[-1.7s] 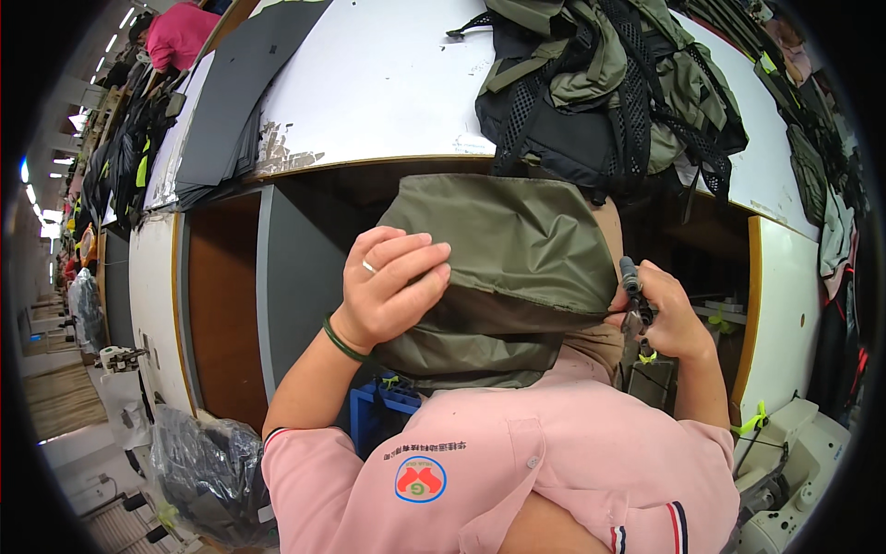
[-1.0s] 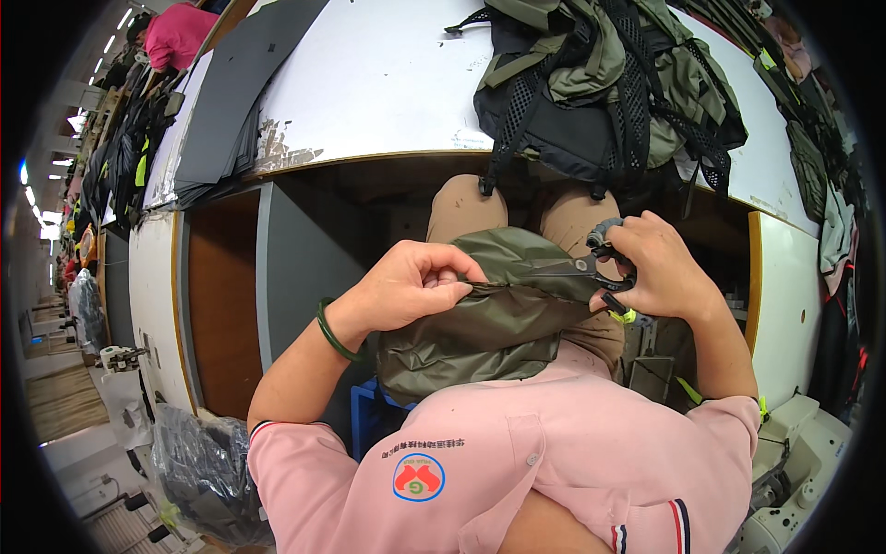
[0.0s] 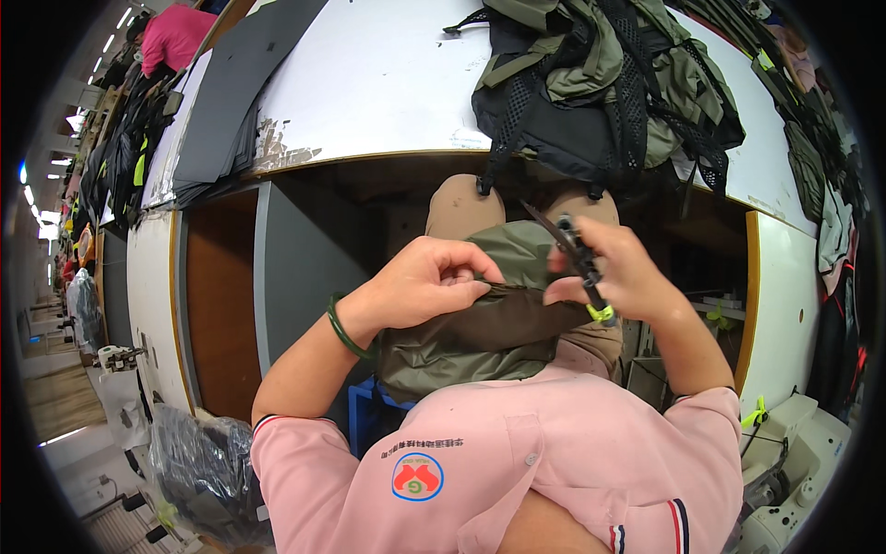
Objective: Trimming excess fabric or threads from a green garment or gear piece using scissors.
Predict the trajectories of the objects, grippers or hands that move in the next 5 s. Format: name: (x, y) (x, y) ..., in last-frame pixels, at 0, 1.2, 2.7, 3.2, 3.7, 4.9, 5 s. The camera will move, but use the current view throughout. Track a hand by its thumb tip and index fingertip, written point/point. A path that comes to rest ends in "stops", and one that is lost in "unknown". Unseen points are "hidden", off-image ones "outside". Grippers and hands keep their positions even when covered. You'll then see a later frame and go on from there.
black-handled scissors: (573, 252) (579, 275) (558, 263) (566, 280) (563, 286) (616, 262) (619, 269)
left hand: (484, 290)/(495, 285) (440, 283)/(447, 259) (483, 291)/(478, 276) (455, 299)/(462, 297) (455, 303)/(466, 303) (413, 289)/(430, 284) (403, 292)/(410, 297)
right hand: (549, 304)/(569, 265) (581, 317)/(614, 282) (573, 294)/(604, 251) (590, 299)/(615, 266) (591, 304)/(610, 268) (596, 284)/(605, 266) (602, 286)/(610, 269)

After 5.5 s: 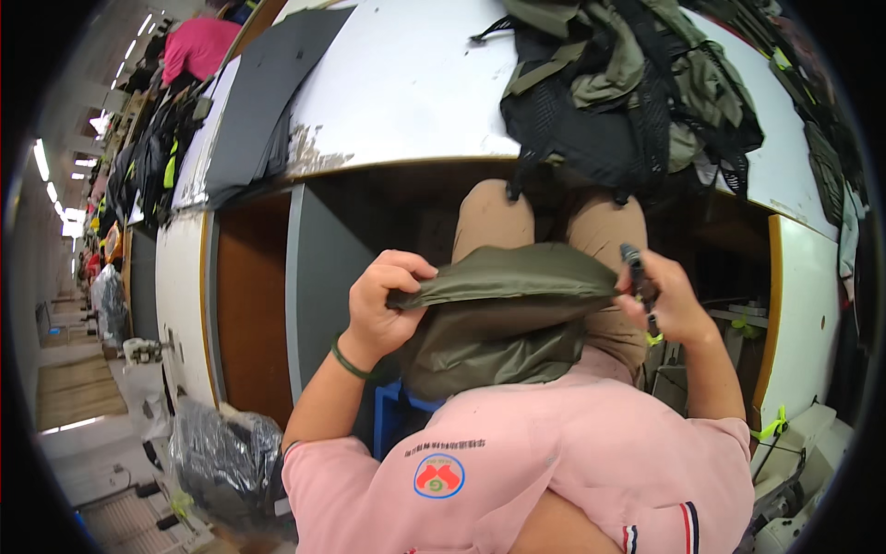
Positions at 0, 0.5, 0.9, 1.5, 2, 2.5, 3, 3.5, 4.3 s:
black-handled scissors: (640, 284) (637, 134) (607, 21) (566, 129) (591, 169) (717, 168) (725, 187) (697, 221) (673, 233)
olive green fabric piece: (498, 316) (366, 389) hidden hidden hidden hidden hidden hidden hidden
olive green fabric piece: hidden outside outside (538, 5) outside (269, 65) (537, 327) (527, 304) (540, 315)
left hand: (429, 293)/(414, 303) (398, 453)/(405, 448) (413, 415)/(417, 408) outside/(493, 33) outside unknown
right hand: (621, 304)/(625, 282) (608, 137)/(626, 135) (601, 42)/(618, 38) (552, 143)/(569, 135) (570, 174)/(589, 165) (683, 165)/(686, 162) (700, 231)/(679, 197) (633, 264)/(651, 236) (630, 257)/(642, 237)

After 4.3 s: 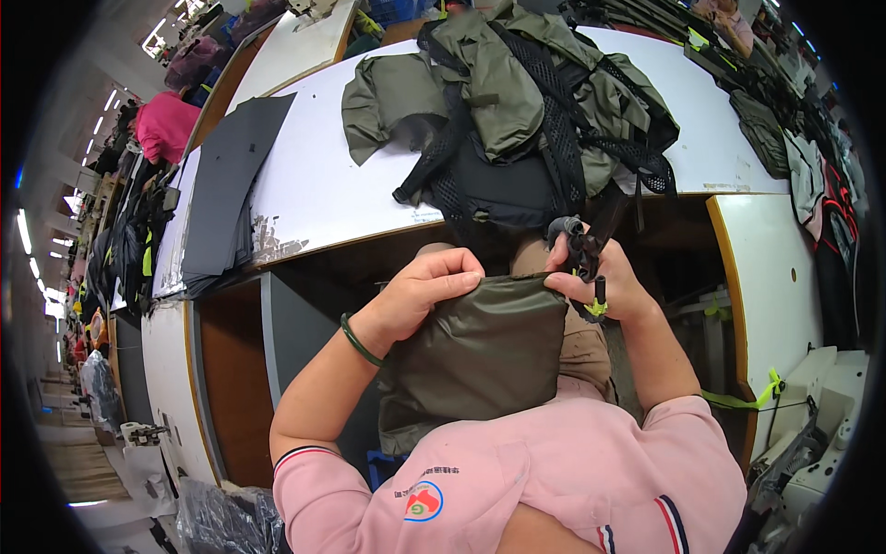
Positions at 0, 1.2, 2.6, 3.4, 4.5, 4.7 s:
black-handled scissors: (587, 252) (569, 283) (563, 284) (582, 278) stops
left hand: (477, 281)/(480, 289) (485, 340)/(512, 319) unknown
right hand: (550, 285)/(558, 264) (602, 270)/(605, 243) (587, 269)/(596, 247) (597, 304)/(617, 262) (599, 298)/(615, 259) (596, 299)/(612, 257)

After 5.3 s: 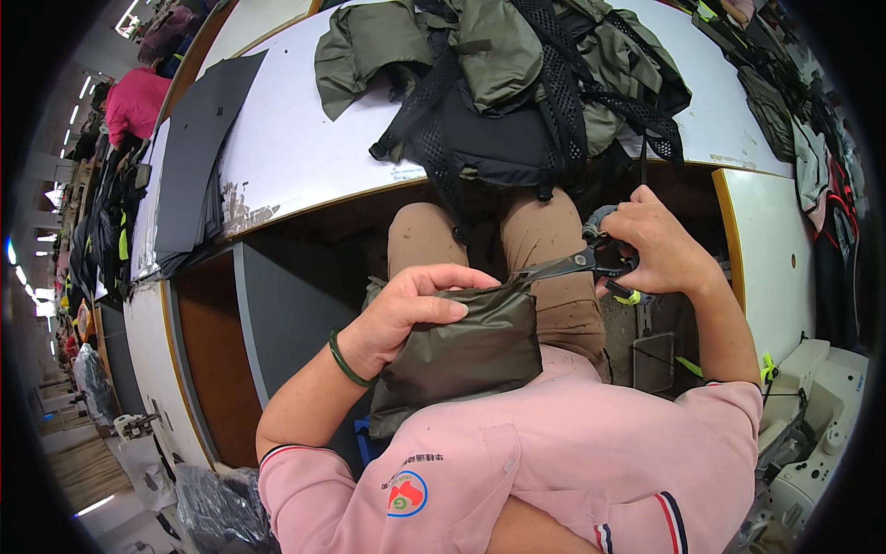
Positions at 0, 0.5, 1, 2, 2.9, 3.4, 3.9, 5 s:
black-handled scissors: (583, 260) (564, 270) (564, 269) (538, 252) (565, 274) (568, 272) (563, 274) (580, 250)
left hand: (461, 313)/(495, 285) (464, 317)/(494, 290) (462, 316)/(492, 288) (490, 299)/(488, 278) (454, 331)/(461, 329) (460, 331)/(462, 330) (463, 329)/(462, 329) (433, 290)/(430, 280)
right hand: (601, 293)/(616, 247) (589, 296)/(599, 252) (593, 291)/(603, 256) (527, 295)/(526, 255) (588, 281)/(605, 246) (590, 269)/(606, 247) (590, 278)/(608, 251) (552, 291)/(553, 259)

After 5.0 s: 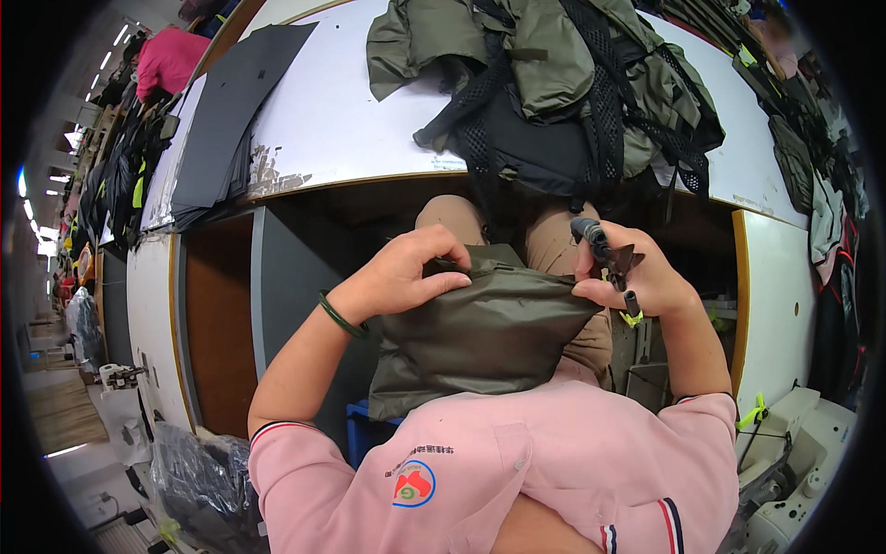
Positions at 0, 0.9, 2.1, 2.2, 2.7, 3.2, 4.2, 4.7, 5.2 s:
black-handled scissors: (612, 262) (579, 273) (582, 287) (581, 285) (559, 277) (555, 280) (566, 260) stops
olive green fabric piece: (478, 330) (477, 340) (466, 338) (464, 335) (479, 322) (475, 330) (467, 345) stops
left hand: (463, 280)/(461, 270) (510, 310)/(503, 294) (437, 300)/(438, 288) (435, 296)/(434, 284) (440, 296)/(449, 295) unknown
right hand: (580, 297)/(586, 266) (591, 319)/(615, 266) (570, 312)/(584, 289) (581, 306)/(589, 285) (581, 283)/(603, 264) (582, 280)/(602, 266) (603, 244)/(621, 236) (600, 239)/(623, 233) (596, 235)/(621, 227)

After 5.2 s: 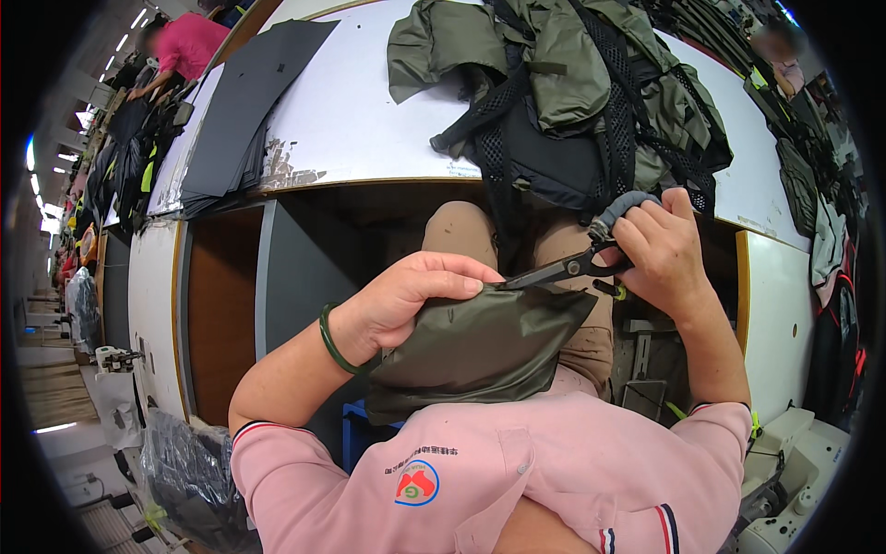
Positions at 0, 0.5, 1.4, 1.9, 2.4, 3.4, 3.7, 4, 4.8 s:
black-handled scissors: (576, 266) (576, 279) (567, 256) (578, 261) (574, 263) (574, 256) (557, 284) (559, 286) (594, 233)
left hand: (472, 286)/(496, 282) (474, 289)/(498, 285) (505, 306)/(514, 287) (484, 314)/(478, 288) (484, 312)/(477, 282) (492, 310)/(488, 283) (497, 318)/(494, 288) (496, 321)/(493, 293) (415, 357)/(411, 345)
right hand: (606, 248)/(631, 242) (588, 314)/(612, 277) (538, 310)/(548, 285) (547, 307)/(559, 285) (598, 255)/(622, 247) (583, 281)/(613, 256) (578, 307)/(600, 279) (576, 309)/(606, 287) (574, 260)/(602, 240)

